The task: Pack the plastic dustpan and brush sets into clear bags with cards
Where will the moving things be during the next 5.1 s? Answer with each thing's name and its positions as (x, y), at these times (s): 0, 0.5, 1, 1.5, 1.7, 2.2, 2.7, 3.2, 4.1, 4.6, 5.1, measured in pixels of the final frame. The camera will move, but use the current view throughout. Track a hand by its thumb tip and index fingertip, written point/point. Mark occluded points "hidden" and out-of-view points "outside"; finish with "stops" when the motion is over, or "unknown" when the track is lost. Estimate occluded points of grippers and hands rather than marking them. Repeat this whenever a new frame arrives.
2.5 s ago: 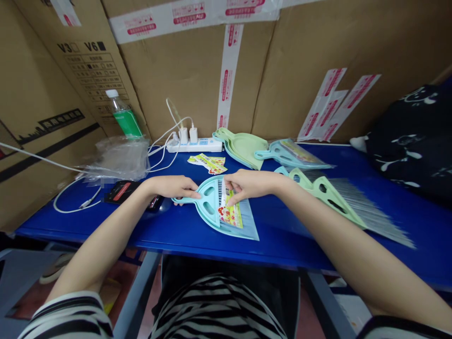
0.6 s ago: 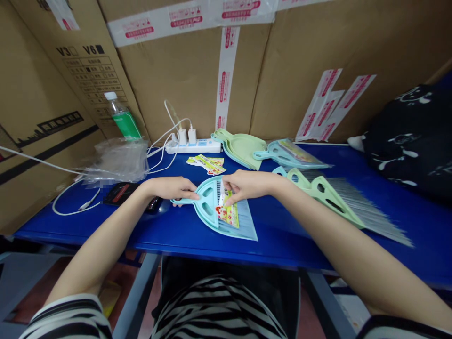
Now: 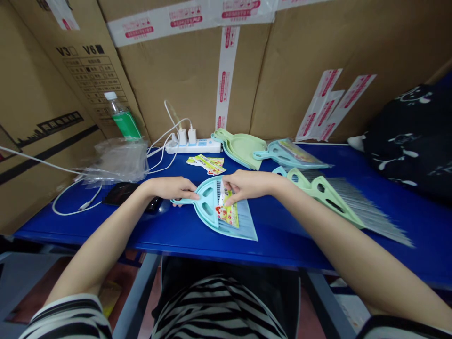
right hand: (224, 208)/(229, 195) (224, 208)/(228, 196) (224, 208)/(229, 195) (224, 208)/(230, 194) (224, 208)/(230, 193) (224, 208)/(230, 195) (224, 208)/(229, 195) (225, 208)/(230, 195) (246, 173)/(246, 175) (267, 165)/(254, 165) (259, 172)/(247, 164)

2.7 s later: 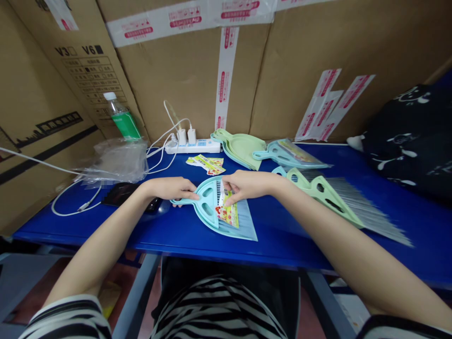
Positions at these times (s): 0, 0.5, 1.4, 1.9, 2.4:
right hand: (224, 208)/(229, 195) (224, 208)/(229, 196) (246, 173)/(246, 175) (267, 165)/(254, 165) (258, 172)/(247, 164)

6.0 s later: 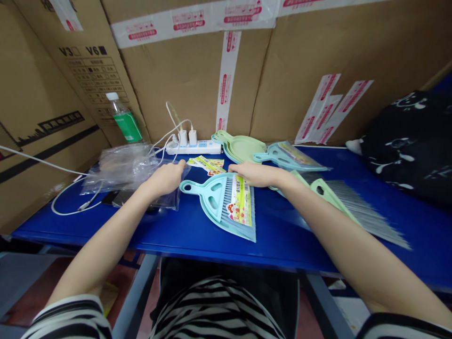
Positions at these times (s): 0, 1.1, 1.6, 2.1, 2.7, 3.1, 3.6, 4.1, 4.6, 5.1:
light blue dustpan and brush set: (223, 201) (226, 199) (225, 199) (225, 199) (228, 196) (230, 195) (230, 194) (229, 195) (227, 196) (229, 193)
clear plastic bag: (147, 184) (169, 191) (170, 191) (170, 191) (172, 191) (173, 191) (173, 191) (172, 189) (181, 183) (179, 188)
left hand: (177, 174)/(182, 170) (193, 205)/(200, 178) (193, 202)/(199, 184) (194, 202)/(200, 184) (186, 194)/(196, 177) (189, 179)/(187, 171) (190, 178)/(189, 171) (185, 177)/(193, 171) (195, 174)/(201, 171) (149, 184)/(155, 190)
right hand: (242, 178)/(233, 181) (237, 174)/(231, 178) (234, 177)/(228, 179) (232, 176)/(227, 178) (235, 170)/(228, 177) (240, 172)/(233, 177) (242, 173)/(235, 179) (242, 171)/(235, 178) stops

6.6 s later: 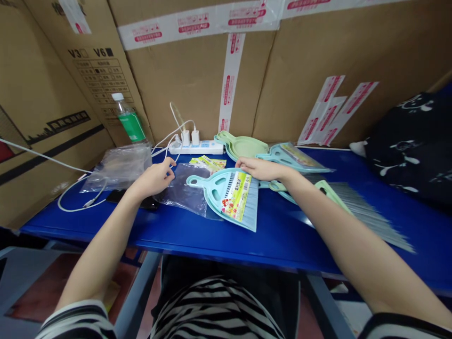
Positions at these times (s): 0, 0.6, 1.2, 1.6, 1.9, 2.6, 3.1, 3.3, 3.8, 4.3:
light blue dustpan and brush set: (225, 194) (221, 192) (215, 194) (215, 193) (214, 195) (207, 192) stops
yellow printed card: (237, 196) (231, 194) (227, 198) (229, 197) (227, 199) (226, 198) (230, 197) (230, 197) (225, 194) (220, 194)
clear plastic bag: (188, 190) (191, 191) (191, 193) (193, 193) (193, 193) (204, 195) (212, 197) stops
left hand: (170, 176)/(175, 168) (173, 174)/(181, 166) (179, 177)/(180, 169) (185, 178)/(180, 169) (185, 179)/(180, 169) (171, 177)/(175, 180) (168, 178)/(173, 182) stops
right hand: (240, 169)/(234, 174) (238, 169)/(235, 171) (233, 170)/(231, 174) (232, 170)/(231, 174) (231, 171)/(233, 172) (233, 174)/(228, 171) (243, 170)/(234, 170) (236, 184)/(231, 182) (224, 201)/(218, 180) (228, 202)/(229, 177)

